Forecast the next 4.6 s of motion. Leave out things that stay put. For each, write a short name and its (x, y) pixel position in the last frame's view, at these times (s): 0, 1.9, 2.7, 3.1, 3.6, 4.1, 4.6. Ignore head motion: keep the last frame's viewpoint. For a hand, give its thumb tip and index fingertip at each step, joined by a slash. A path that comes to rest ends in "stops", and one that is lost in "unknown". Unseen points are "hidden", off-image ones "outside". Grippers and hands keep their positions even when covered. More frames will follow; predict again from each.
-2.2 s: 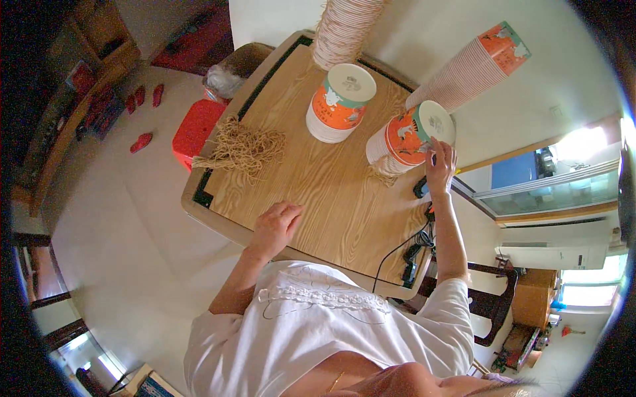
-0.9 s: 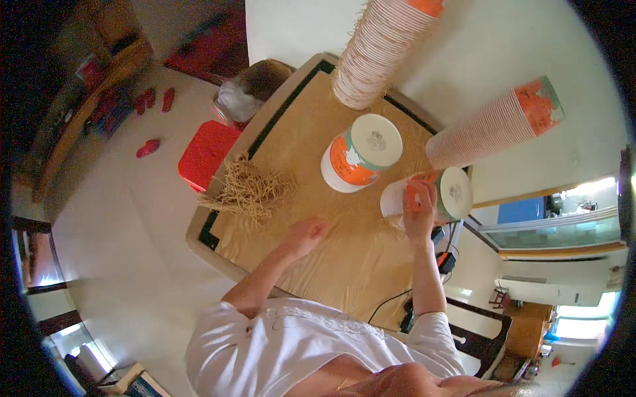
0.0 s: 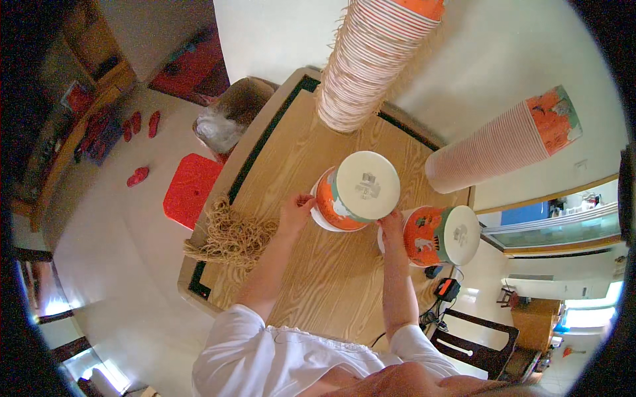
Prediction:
orange paper bucket with white inside: (358, 193) (315, 341) stops
piece of twine: hidden hidden hidden hidden (180, 321) (314, 358) (320, 350)
left hand: (312, 199)/(311, 200) (253, 261)/(249, 254) (256, 265)/(254, 264) (262, 246)/(259, 245) (106, 309)/(104, 293) (309, 360)/(308, 356) (315, 352)/(314, 350)
right hand: (379, 208)/(377, 204) (380, 326)/(381, 321) (355, 334)/(354, 331) (379, 328)/(378, 324) (371, 333)/(371, 330) (326, 362)/(322, 355) (326, 355)/(325, 353)

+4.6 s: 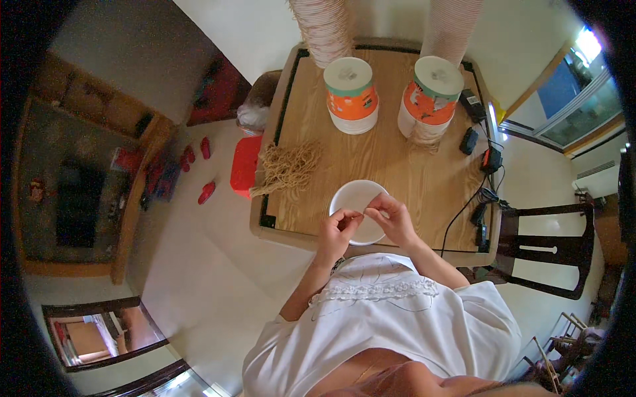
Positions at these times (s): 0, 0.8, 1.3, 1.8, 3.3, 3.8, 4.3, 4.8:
orange paper bucket with white inside: (359, 208) (359, 208) (362, 213) (362, 213) (388, 223) (392, 222) (391, 223) (388, 226)
piece of twine: (363, 213) (367, 210) (377, 191) (378, 189) (376, 186) (372, 187) (378, 186) (372, 193)
left hand: (359, 217)/(359, 217) (364, 213)/(363, 213) (371, 195)/(369, 196) (374, 192)/(371, 193) (377, 189)/(377, 189) (377, 191)/(374, 191) (377, 190)/(376, 192) (364, 196)/(365, 194)
right hand: (367, 213)/(367, 214) (371, 209)/(373, 212) (390, 183)/(385, 181) (385, 188)/(381, 184) (377, 176)/(378, 180) (371, 184)/(378, 187) (380, 182)/(384, 183) (379, 188)/(384, 188)

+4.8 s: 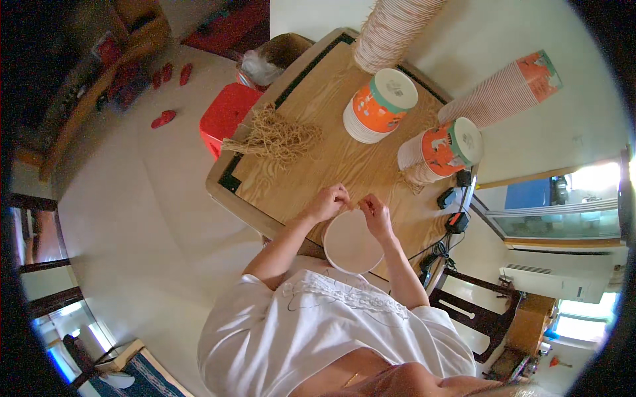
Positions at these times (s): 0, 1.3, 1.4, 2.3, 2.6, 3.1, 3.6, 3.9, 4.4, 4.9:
piece of twine: (353, 204) (353, 205) (353, 205) (350, 204) (349, 206) (343, 201) (342, 206) (342, 208) stops
left hand: (344, 203)/(346, 202) (351, 208)/(348, 205) (350, 205)/(348, 205) (344, 201)/(346, 204) (343, 202)/(345, 204) (342, 203)/(340, 202) (338, 206)/(336, 206) (336, 208)/(335, 209) (336, 213)/(334, 213) (341, 213)/(340, 210)
right hand: (361, 203)/(365, 205) (358, 204)/(360, 204) (358, 204)/(360, 204) (358, 212)/(356, 206) (357, 214)/(357, 208) (346, 206)/(347, 194) (347, 208)/(348, 194) (345, 212)/(347, 198) (344, 214)/(346, 203) (349, 213)/(347, 210)

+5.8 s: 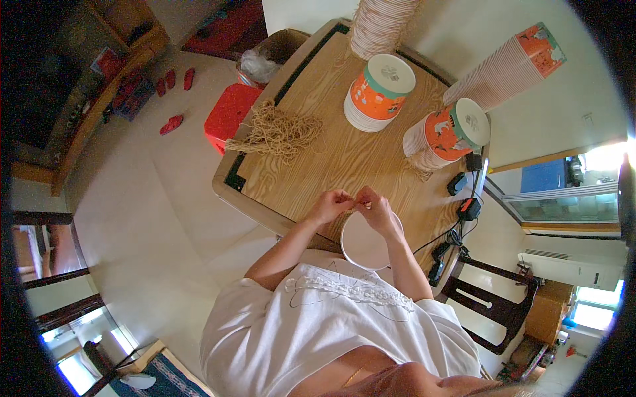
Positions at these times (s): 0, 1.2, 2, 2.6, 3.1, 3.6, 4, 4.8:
piece of twine: (355, 203) (352, 200) (349, 201) (352, 198) (351, 197) (347, 193) (346, 190) (364, 202)
left hand: (352, 203)/(351, 201) (348, 198)/(348, 198) (344, 192)/(344, 193) (351, 198)/(347, 195) (345, 196)/(343, 194) (342, 191)/(339, 192) (343, 197)/(343, 189) (362, 203)/(364, 201)
right hand: (356, 203)/(360, 200) (355, 201)/(355, 200) (357, 200)/(357, 200) (358, 198)/(357, 199) (356, 196)/(356, 194) (355, 195)/(356, 193) (375, 193)/(375, 196) (373, 203)/(372, 201)

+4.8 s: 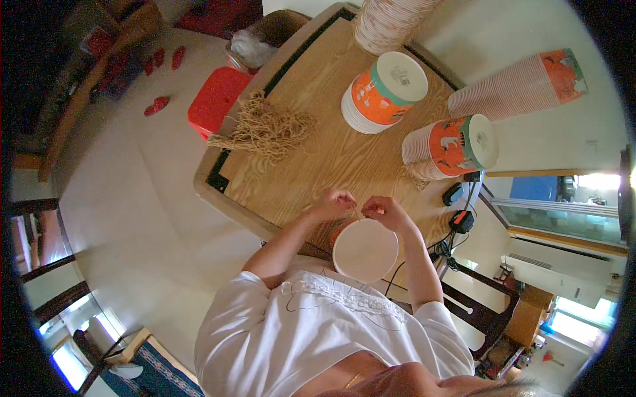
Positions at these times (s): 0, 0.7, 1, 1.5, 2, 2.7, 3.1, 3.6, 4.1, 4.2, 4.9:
left hand: (354, 210)/(356, 207) (350, 209)/(353, 207) (352, 210)/(354, 208) (353, 212)/(350, 209) (354, 212)/(349, 210) (354, 212)/(352, 210) (360, 219)/(366, 212) (350, 215)/(351, 212) (349, 214)/(348, 212) (349, 215)/(347, 213) (346, 213)/(343, 211)
right hand: (365, 213)/(365, 211) (361, 213)/(359, 210) (363, 216)/(360, 213) (364, 219)/(361, 215) (367, 219)/(366, 219) (362, 221)/(368, 219) (376, 224)/(378, 218) (364, 217)/(364, 212) (361, 219)/(360, 213) stops

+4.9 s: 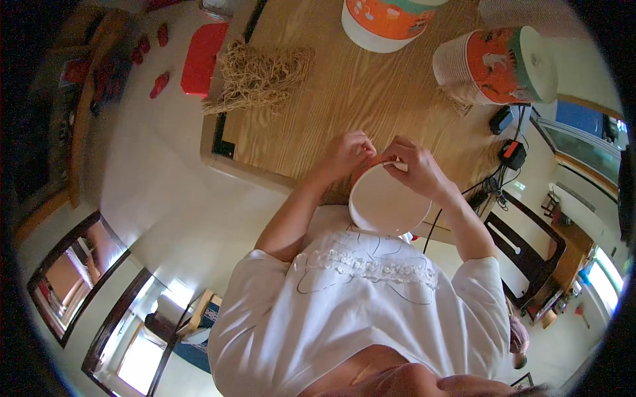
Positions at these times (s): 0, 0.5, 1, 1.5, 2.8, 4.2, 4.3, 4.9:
orange paper bucket with white inside: (389, 198) (392, 195) (374, 166) (345, 179) (356, 201) (325, 203) stops
piece of twine: (378, 155) (372, 146) (296, 133) (290, 137) (332, 195) (337, 181) (341, 181) (343, 181)
left hand: (374, 154)/(370, 152) (359, 145)/(356, 144) (259, 144)/(258, 143) (241, 149)/(243, 143) (336, 190)/(335, 187) (333, 175)/(332, 174) (335, 180)/(334, 180) (333, 180)/(333, 178)
right hand: (390, 166)/(387, 160) (393, 162)/(391, 155) (417, 165)/(414, 161) (381, 228)/(376, 206) (376, 199)/(378, 178) (354, 187)/(355, 170) (354, 188)/(351, 177) (350, 191)/(347, 178)

